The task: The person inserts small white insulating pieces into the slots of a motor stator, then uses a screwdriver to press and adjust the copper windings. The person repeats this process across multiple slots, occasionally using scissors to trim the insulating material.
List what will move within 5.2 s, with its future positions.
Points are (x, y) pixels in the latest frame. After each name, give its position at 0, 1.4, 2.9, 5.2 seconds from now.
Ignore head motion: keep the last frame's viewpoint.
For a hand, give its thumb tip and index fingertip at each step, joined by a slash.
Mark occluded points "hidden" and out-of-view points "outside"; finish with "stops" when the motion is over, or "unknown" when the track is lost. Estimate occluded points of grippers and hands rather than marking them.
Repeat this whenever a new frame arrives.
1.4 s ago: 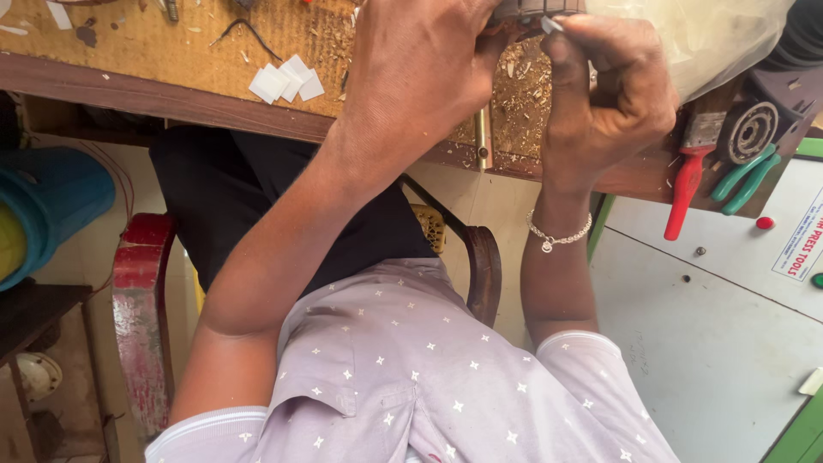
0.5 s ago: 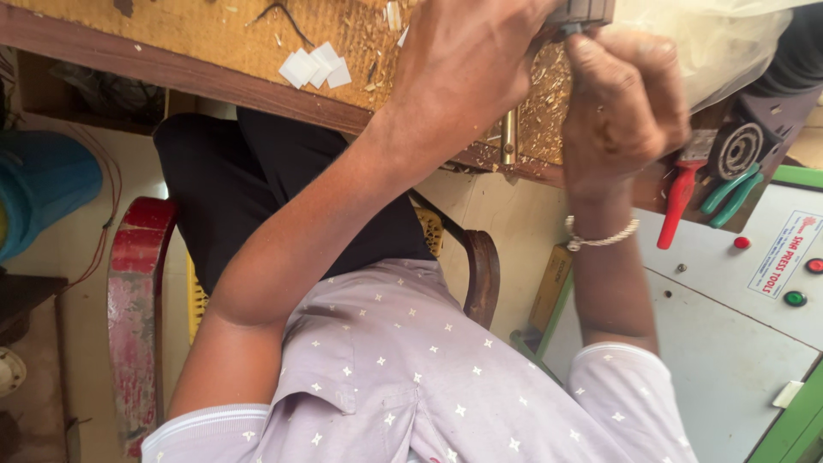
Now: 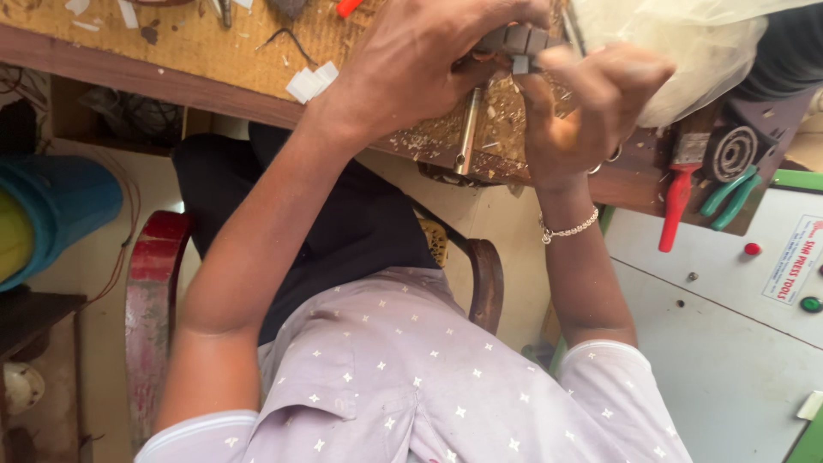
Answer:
copper-wound motor stator with shaft: (512, 41) (517, 84) (494, 95) (518, 3)
left hand: (487, 75)/(534, 8) (506, 138)/(516, 79) (490, 133)/(496, 90) (510, 29)/outside
right hand: (518, 68)/(565, 49) (512, 116)/(545, 80) (493, 124)/(520, 94) unknown

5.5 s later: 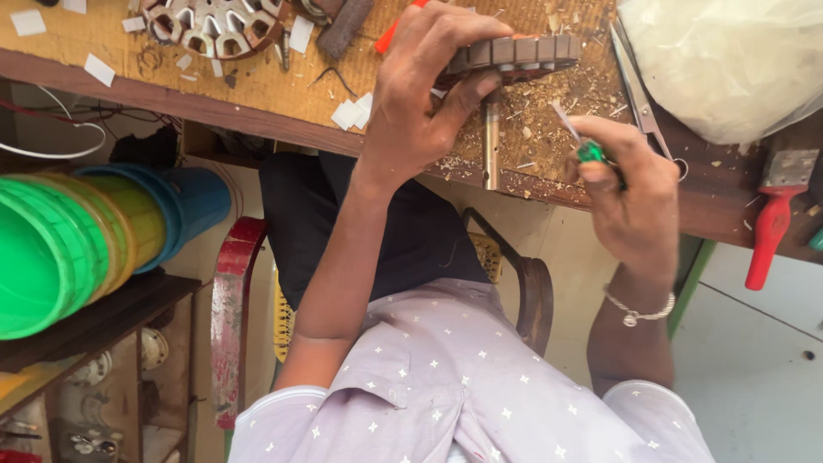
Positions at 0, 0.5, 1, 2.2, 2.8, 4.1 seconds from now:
copper-wound motor stator with shaft: (507, 55) (512, 51) (474, 96) (468, 93) (481, 73) (488, 77)
green-handled screwdriver: (585, 145) (596, 144) (529, 172) (537, 174) (551, 118) (516, 128)
left hand: (498, 82)/(494, 38) (521, 97)/(494, 32) (527, 175)/(478, 38) (493, 184)/(460, 41) (505, 175)/(492, 17) (530, 173)/(480, 13)
right hand: (581, 150)/(583, 111) (586, 156)/(589, 128) (511, 178)/(524, 139) (513, 172)/(525, 142) (549, 131)/(544, 101) (507, 172)/(536, 102)

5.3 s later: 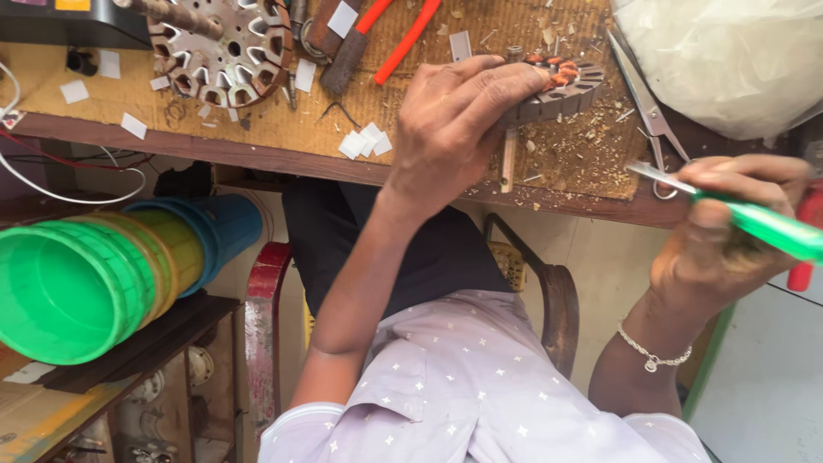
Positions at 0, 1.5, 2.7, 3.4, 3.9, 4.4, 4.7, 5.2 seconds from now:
copper-wound motor stator with shaft: (540, 87) (539, 109) (537, 117) (545, 108) (551, 107) (558, 107) (542, 105) (541, 102)
green-handled screwdriver: (736, 212) (639, 198) (659, 184) (697, 123) (679, 173) (586, 226) (579, 216) (689, 227)
left hand: (508, 107)/(535, 75) (521, 132)/(540, 104) (516, 152)/(521, 108) (523, 137)/(496, 106) unknown
right hand: (708, 217)/(746, 175) (616, 205)/(688, 196) (640, 183)/(719, 184) (705, 142)/(800, 91) (664, 169)/(711, 163) (571, 224)/(619, 219) (553, 212)/(590, 209) (694, 224)/(771, 200)

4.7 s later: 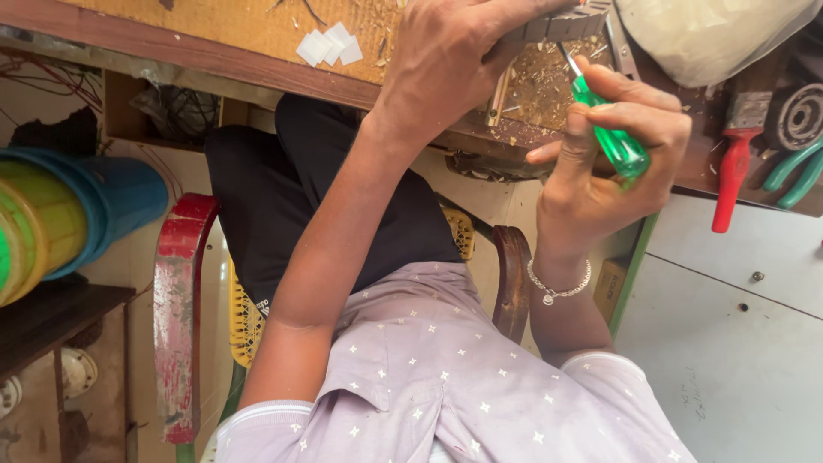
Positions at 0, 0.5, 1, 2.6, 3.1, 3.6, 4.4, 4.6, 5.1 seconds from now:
copper-wound motor stator with shaft: (550, 21) (549, 18) (548, 15) (545, 13) (563, 34) (541, 10) stops
green-handled screwdriver: (601, 113) (695, 123) (665, 96) hidden hidden hidden outside stops
steel scissors: (621, 51) (621, 51) (621, 51) (621, 51) (621, 51) (621, 51) (648, 115) (654, 133) (767, 207)
small white insulating piece: hidden hidden hidden hidden hidden hidden (291, 77) (279, 69) (285, 123)
right hand: (578, 108)/(611, 107) (699, 121)/(756, 100) (657, 87)/(713, 79) outside (548, 54)/outside (657, 92)/(672, 78) (647, 170)/(691, 124) (644, 192)/(694, 141) (640, 175)/(670, 143)

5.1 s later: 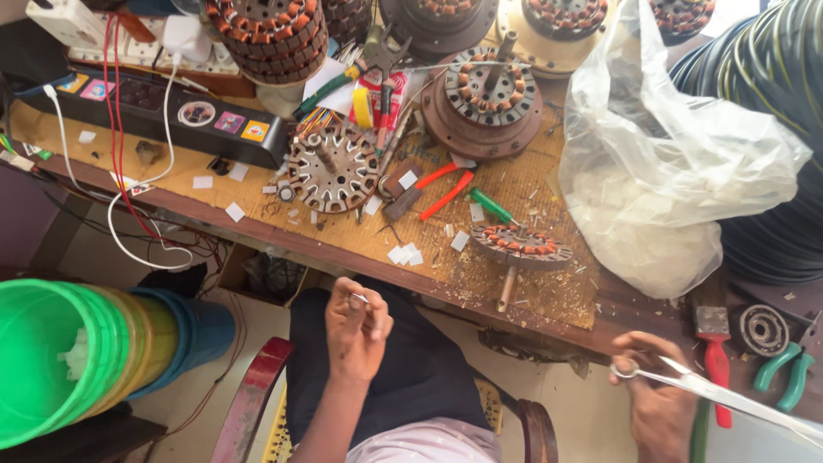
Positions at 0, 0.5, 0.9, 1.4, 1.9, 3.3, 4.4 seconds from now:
steel scissors: (705, 388) (691, 361) (660, 333) (555, 331) (546, 331) (538, 337) (582, 290)
small white insulating piece: (361, 298) (533, 339) (578, 294) (564, 288) (543, 294) (530, 292) (496, 291)
left hand: (355, 305)/(361, 292) (519, 331)/(526, 324) (565, 293)/(568, 280) (560, 284)/(556, 279) (539, 288)/(538, 285) (524, 293)/(524, 284) (489, 295)/(486, 291)
right hand: (617, 363)/(632, 339) (602, 360)/(604, 337) (572, 360)/(569, 337) (542, 413)/(517, 356) (532, 416)/(517, 369) (523, 413)/(508, 363) (587, 322)/(604, 291)

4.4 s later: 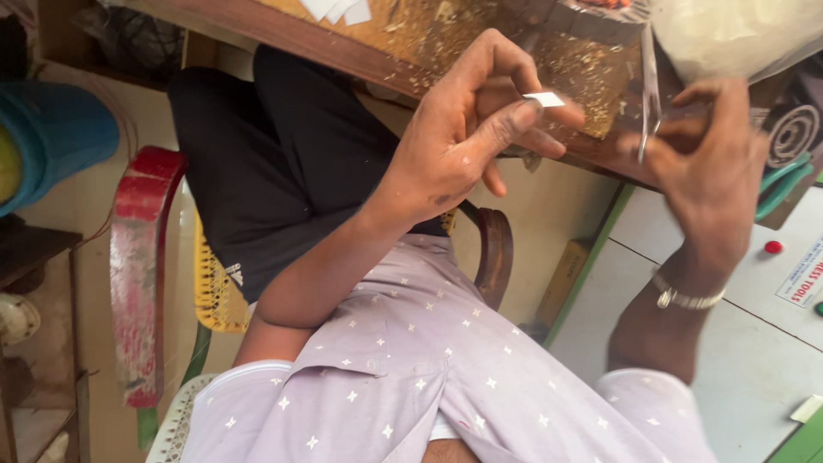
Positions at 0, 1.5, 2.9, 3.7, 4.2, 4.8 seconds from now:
steel scissors: (649, 96) (750, 7) stops
small white insulating piece: (545, 99) (556, 125) (584, 172) (619, 284) (596, 276) (233, 155)
left hand: (530, 105)/(525, 96) (550, 127)/(543, 121) (584, 173)/(586, 165) (622, 294)/(608, 287) (598, 296)/(595, 296) (223, 162)/(224, 148)
right hand: (623, 141)/(669, 97) (568, 122)/(577, 114) (572, 171)/(601, 172) (601, 272)/(633, 284) (593, 258)/(607, 252) (589, 227)/(581, 216)

